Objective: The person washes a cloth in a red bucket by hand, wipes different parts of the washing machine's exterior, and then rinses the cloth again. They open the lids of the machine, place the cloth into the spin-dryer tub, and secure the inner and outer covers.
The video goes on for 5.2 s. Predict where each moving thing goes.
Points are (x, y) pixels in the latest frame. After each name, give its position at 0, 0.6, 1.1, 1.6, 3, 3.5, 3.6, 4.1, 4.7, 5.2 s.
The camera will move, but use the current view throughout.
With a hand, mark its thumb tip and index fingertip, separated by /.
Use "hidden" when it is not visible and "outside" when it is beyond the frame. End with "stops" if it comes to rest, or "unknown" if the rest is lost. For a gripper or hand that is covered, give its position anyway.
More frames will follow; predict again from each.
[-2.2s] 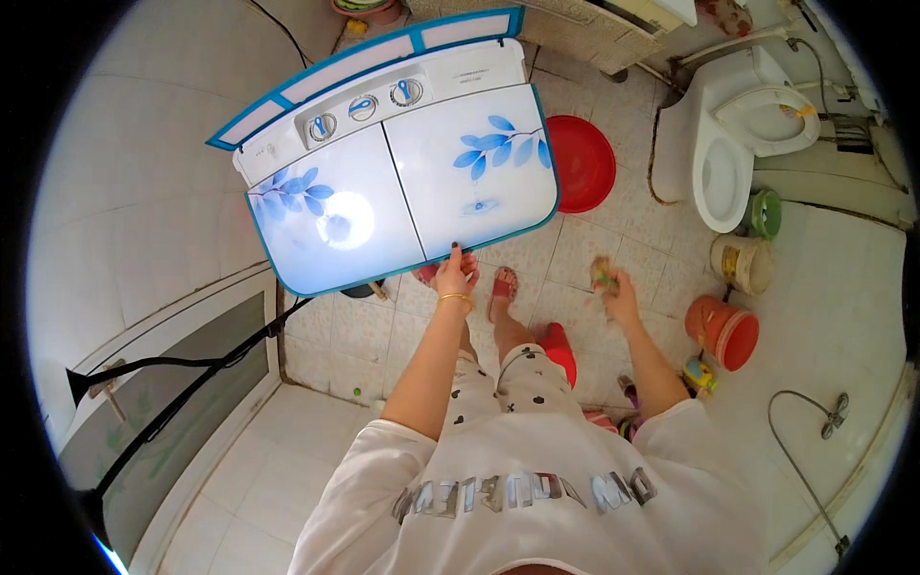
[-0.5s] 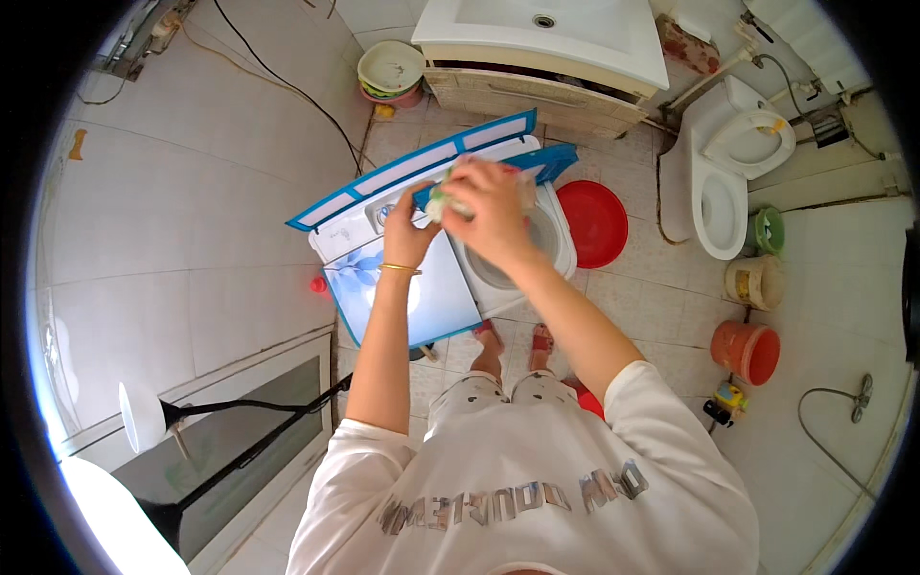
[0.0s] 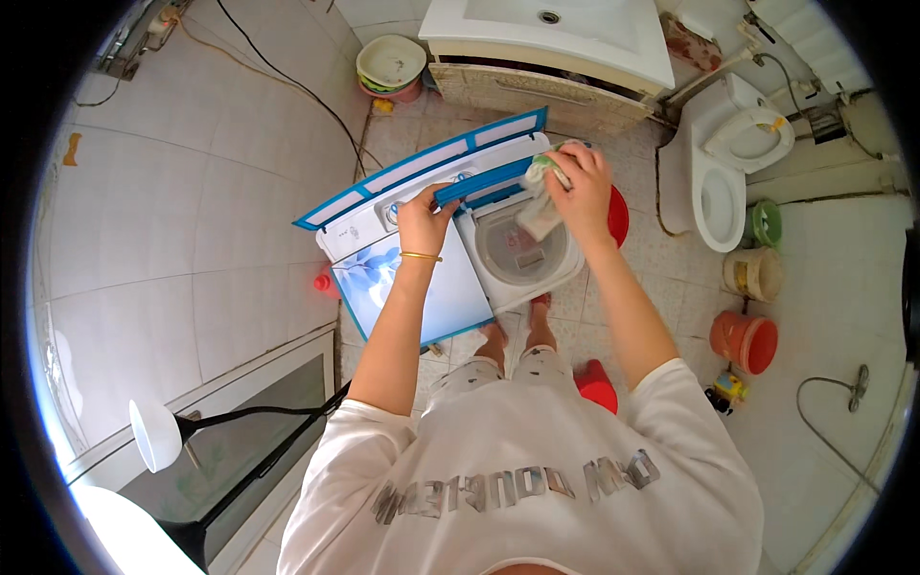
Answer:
floral cleaning cloth: (542, 190) (509, 209) (561, 189) (555, 184) (533, 210) (589, 170) (586, 162) (538, 173) (560, 186) (538, 169)
blue-rimmed spin-dryer lid: (496, 180) (482, 192) (498, 191) (488, 192) (520, 191) (519, 216) stops
left hand: (455, 200)/(448, 185) (442, 208)/(436, 195) (460, 213)/(450, 179) (507, 183)/(511, 165) (515, 191)/(518, 171) (511, 241)/(531, 213) (512, 247)/(532, 217) (519, 263)/(540, 228) (518, 251)/(538, 221) (520, 248)/(538, 220)
right hand: (544, 170)/(545, 154) (524, 185)/(523, 169) (575, 174)/(574, 161) (520, 182)/(529, 162) (558, 179)/(552, 175) (612, 152)/(603, 147) (605, 142)/(599, 137) (535, 159)/(538, 159) (556, 167)/(547, 166) (537, 162)/(535, 160)

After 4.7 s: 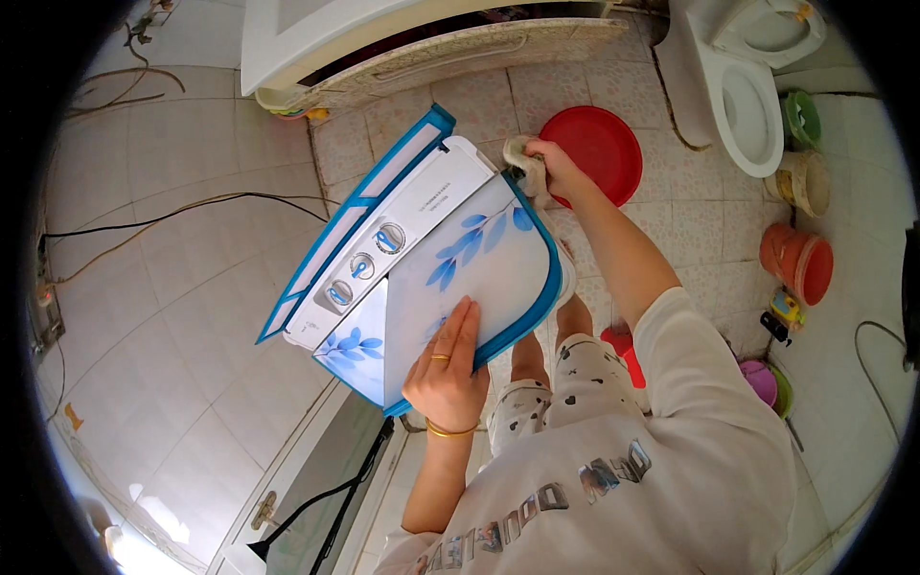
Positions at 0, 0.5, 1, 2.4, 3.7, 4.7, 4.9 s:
floral cleaning cloth: (526, 167) (488, 157) (506, 169) (520, 207) (563, 261) (434, 271) (439, 269)
blue-rimmed spin-dryer lid: (469, 280) (467, 281) (457, 280) (408, 273) stops
left hand: (461, 348)/(473, 306) (461, 345)/(472, 305) (445, 343)/(457, 298) (419, 363)/(419, 354) (453, 335)/(426, 331) (464, 333)/(429, 323) (463, 333)/(429, 325)
right hand: (512, 145)/(502, 142) (481, 152)/(483, 141) (491, 161)/(487, 144) (503, 192)/(524, 149) (565, 248)/(581, 232) (423, 289)/(439, 258) (424, 280)/(408, 263)

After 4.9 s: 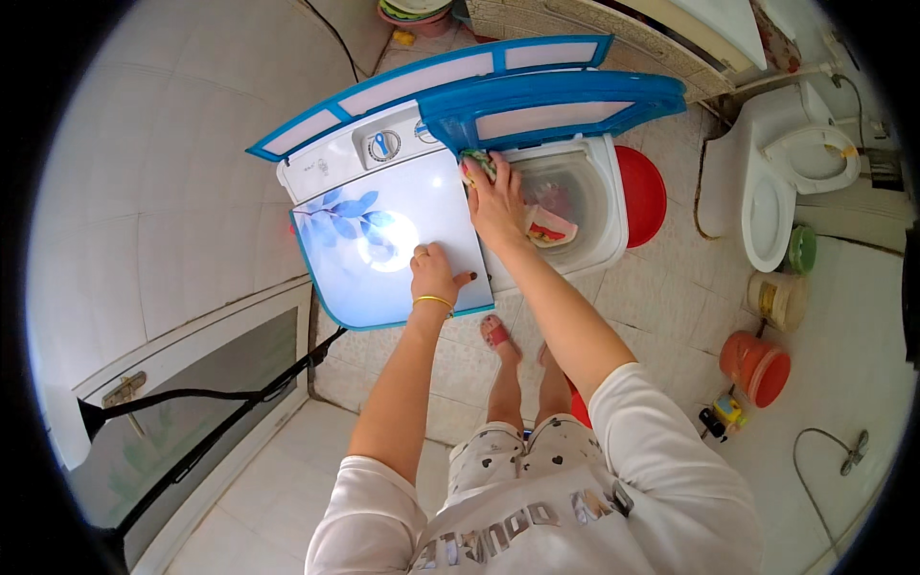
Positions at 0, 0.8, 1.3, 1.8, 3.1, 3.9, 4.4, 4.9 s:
floral cleaning cloth: (496, 184) (559, 276) (645, 247) (599, 235) (593, 216) (601, 206) (604, 208) (585, 198)
right hand: (472, 188)/(471, 160) (517, 300)/(501, 280) (650, 268)/(641, 254) (602, 223)/(606, 209) (546, 245)/(543, 220) (547, 225)/(545, 197) (565, 218)/(554, 198) (586, 183)/(583, 173)

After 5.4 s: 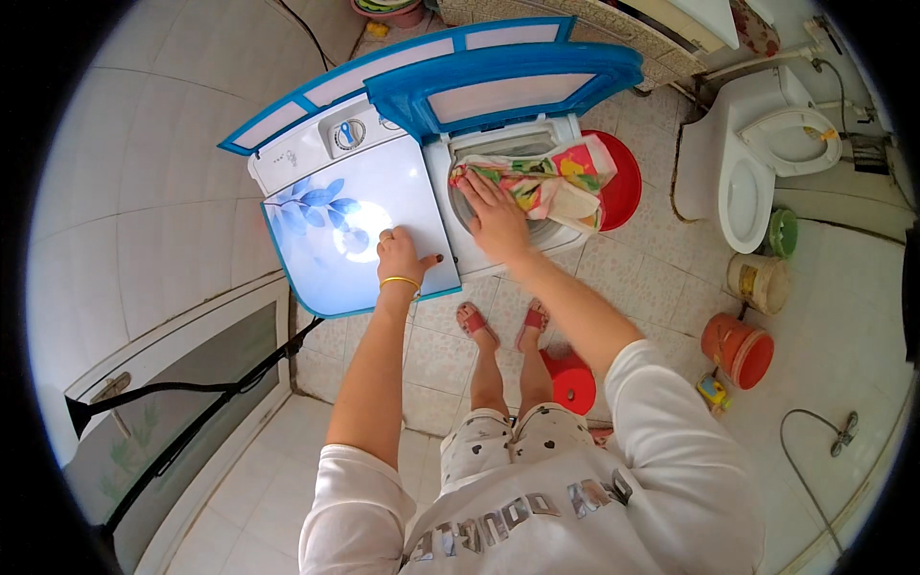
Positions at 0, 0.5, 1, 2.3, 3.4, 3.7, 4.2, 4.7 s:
floral cleaning cloth: (546, 184) (567, 186) (548, 195) (550, 277) (542, 200) (559, 183) (565, 194) (563, 185)
right hand: (475, 209)/(464, 177) (515, 182)/(507, 153) (495, 231)/(465, 214) (496, 270)/(488, 252) (503, 176)/(483, 148) (553, 154)/(541, 130) (538, 165)/(540, 144) (554, 160)/(557, 121)

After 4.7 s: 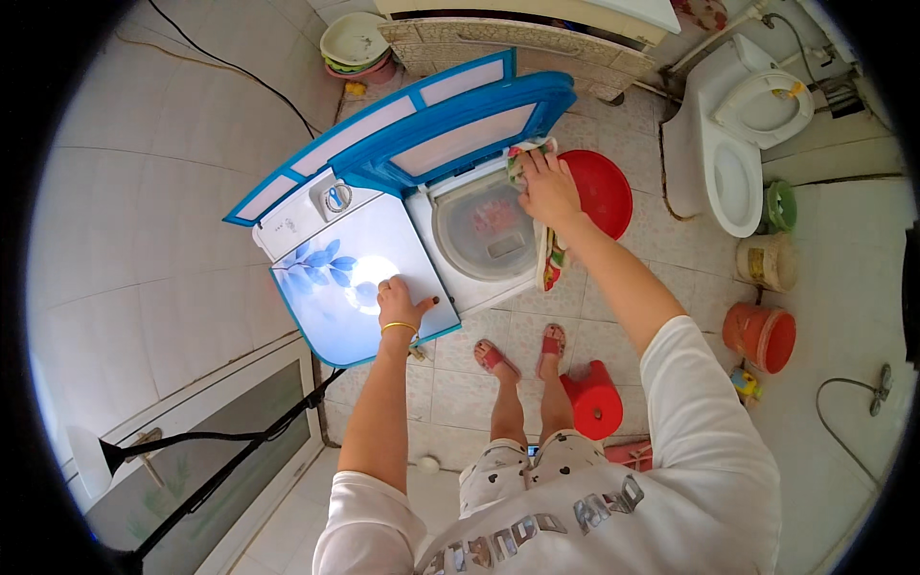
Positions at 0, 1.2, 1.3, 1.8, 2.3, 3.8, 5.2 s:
floral cleaning cloth: (540, 213) (430, 217) (491, 230) (480, 267) (499, 122) (442, 169) (634, 205)
blue-rimmed spin-dryer lid: (457, 137) (457, 137) (457, 137) (457, 137) (447, 130) (458, 120) (456, 177)
left hand: (431, 302)/(397, 281) (435, 303)/(402, 284) (437, 301)/(403, 283) (399, 270)/(381, 258) (359, 109)/(366, 119) (350, 116)/(356, 132) (481, 295)/(478, 281)
right hand: (528, 190)/(522, 152) (435, 228)/(417, 204) (439, 234)/(423, 209) (483, 262)/(473, 258) (497, 112)/(528, 94) (407, 196)/(401, 164) (662, 204)/(655, 187)

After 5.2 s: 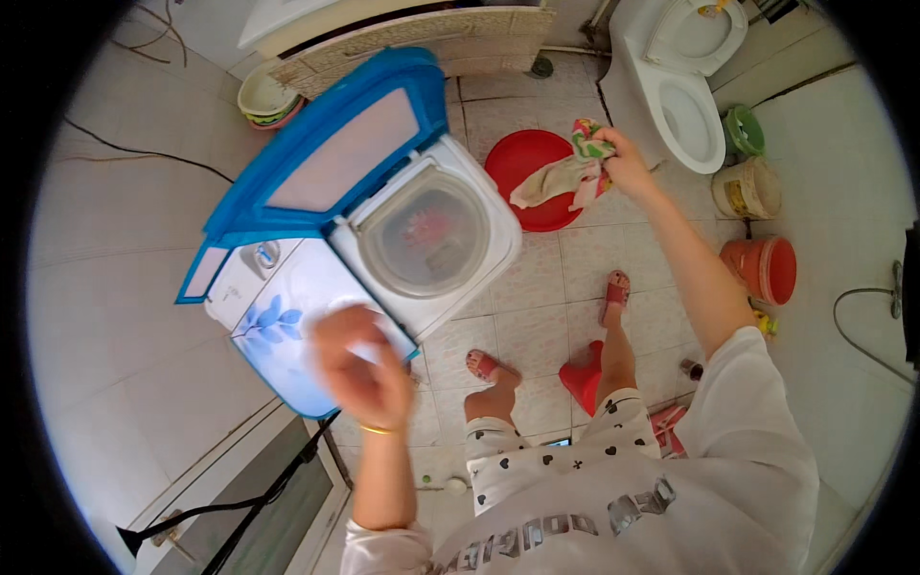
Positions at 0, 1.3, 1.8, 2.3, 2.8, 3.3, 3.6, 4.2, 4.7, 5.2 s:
floral cleaning cloth: (571, 170) (538, 253) (538, 253) (538, 253) (538, 253) (529, 271) (535, 275) (537, 281) (549, 269) (552, 266)
red plastic basin: (535, 180) (527, 191) (535, 230) (540, 260) stops
small red plastic stool: (582, 379) (577, 362) (569, 348) stops
left hand: (382, 334)/(371, 320) (570, 366)/(569, 362) (552, 317)/(551, 312) (531, 289)/(529, 284) (523, 285)/(518, 280) (513, 283)/(502, 278) (513, 282)/(503, 278) (521, 272)/(533, 269) (529, 253)/(547, 248) (540, 257)/(547, 264)
right hand: (600, 159)/(586, 143) (524, 244)/(514, 235) (527, 278)/(517, 268) (538, 303)/(529, 294) (543, 286)/(538, 282) (542, 281)/(532, 267) (546, 282)/(532, 262) (543, 282)/(534, 268) (540, 277)/(547, 259) (547, 255)/(544, 263)

